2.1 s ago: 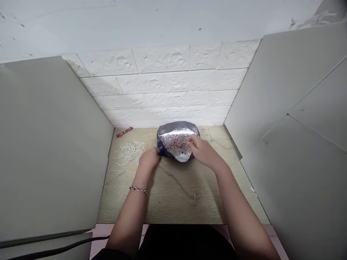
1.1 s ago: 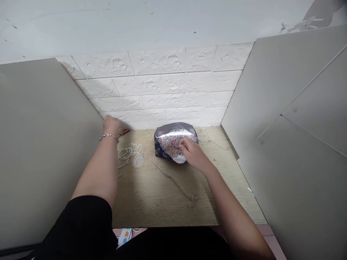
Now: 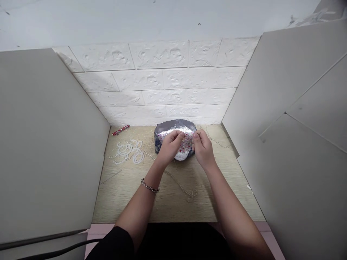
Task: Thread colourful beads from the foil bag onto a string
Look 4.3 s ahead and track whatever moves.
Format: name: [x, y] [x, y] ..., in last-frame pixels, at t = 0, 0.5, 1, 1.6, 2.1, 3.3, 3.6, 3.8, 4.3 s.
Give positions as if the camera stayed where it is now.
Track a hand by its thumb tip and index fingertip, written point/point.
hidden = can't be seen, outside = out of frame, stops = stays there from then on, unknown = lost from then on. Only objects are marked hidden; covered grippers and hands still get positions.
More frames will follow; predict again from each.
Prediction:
right hand: [195, 134]/[193, 139] [190, 136]/[186, 135] [190, 138]/[185, 135] [190, 138]/[185, 135] [190, 140]/[184, 135] [188, 142]/[185, 143] [188, 142]/[188, 145] [188, 142]/[185, 141] [188, 143]/[186, 144]

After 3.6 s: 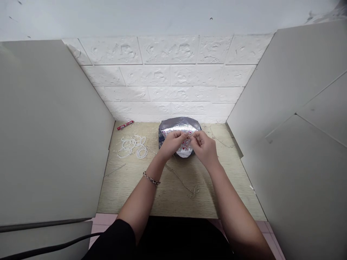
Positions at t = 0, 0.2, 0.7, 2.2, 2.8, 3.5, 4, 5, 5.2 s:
left hand: [190, 132]/[188, 141] [190, 132]/[188, 140] [192, 134]/[188, 141] [194, 143]/[196, 141] [194, 147]/[193, 147] [194, 145]/[190, 146] [192, 148]/[190, 149] [192, 147]/[193, 147] [192, 142]/[192, 144]
right hand: [192, 139]/[192, 142] [192, 138]/[189, 138] [192, 140]/[191, 141] [197, 134]/[197, 126] [197, 132]/[192, 131] [196, 133]/[191, 133] [193, 136]/[189, 135] [194, 136]/[191, 134] [195, 137]/[193, 134]

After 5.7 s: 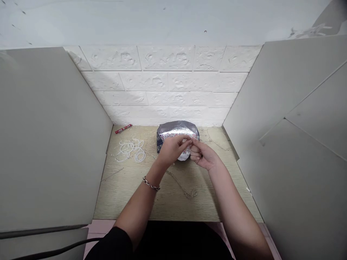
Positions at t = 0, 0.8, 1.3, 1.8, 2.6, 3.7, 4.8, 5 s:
left hand: [191, 142]/[191, 141] [191, 143]/[193, 140] [187, 140]/[187, 144] [189, 142]/[185, 150] [190, 143]/[190, 147] [189, 138]/[187, 148] [190, 138]/[186, 145] [189, 137]/[185, 143]
right hand: [193, 138]/[193, 144] [192, 140]/[195, 143] [194, 138]/[200, 143] [192, 139]/[197, 144] [193, 138]/[198, 144] [189, 141]/[188, 141] [194, 137]/[191, 143] [194, 137]/[192, 142]

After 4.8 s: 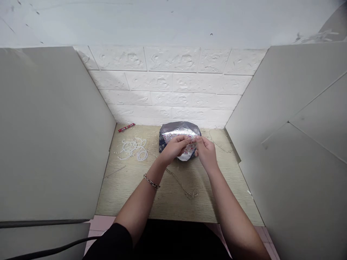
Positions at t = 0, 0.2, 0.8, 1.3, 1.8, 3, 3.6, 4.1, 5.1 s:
right hand: [197, 137]/[193, 143] [197, 137]/[194, 142] [195, 139]/[190, 136] [193, 140]/[188, 137] [193, 140]/[189, 137] [193, 142]/[189, 138] [192, 143]/[187, 139] [192, 143]/[189, 140] [192, 142]/[191, 141]

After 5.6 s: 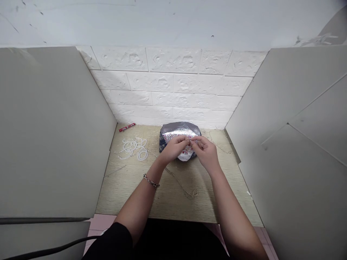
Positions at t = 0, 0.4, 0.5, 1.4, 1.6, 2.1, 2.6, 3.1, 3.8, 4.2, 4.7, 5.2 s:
left hand: [190, 142]/[187, 148] [190, 140]/[188, 147] [190, 139]/[189, 146] [191, 140]/[189, 146] [191, 140]/[189, 147] [191, 139]/[188, 146] [192, 139]/[192, 144] [193, 140]/[193, 145] [192, 139]/[191, 146] [192, 139]/[194, 144] [190, 141]/[186, 150] [192, 138]/[190, 147]

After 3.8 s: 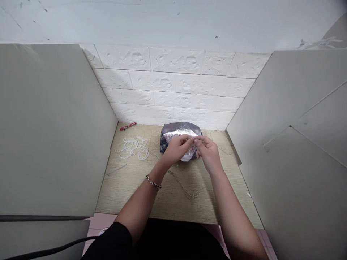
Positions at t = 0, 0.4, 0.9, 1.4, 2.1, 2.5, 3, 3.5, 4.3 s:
left hand: [194, 139]/[193, 146] [194, 139]/[195, 145] [192, 142]/[187, 150] [194, 138]/[192, 147] [194, 138]/[189, 145] [194, 138]/[195, 144] [188, 134]/[188, 139] [188, 135]/[190, 138] [195, 141]/[197, 142]
right hand: [196, 140]/[194, 139] [196, 142]/[193, 140] [194, 145]/[190, 144] [193, 145]/[191, 145] [200, 141]/[202, 135] [197, 140]/[196, 131] [193, 141]/[194, 141] [202, 137]/[200, 138] [197, 138]/[196, 138]

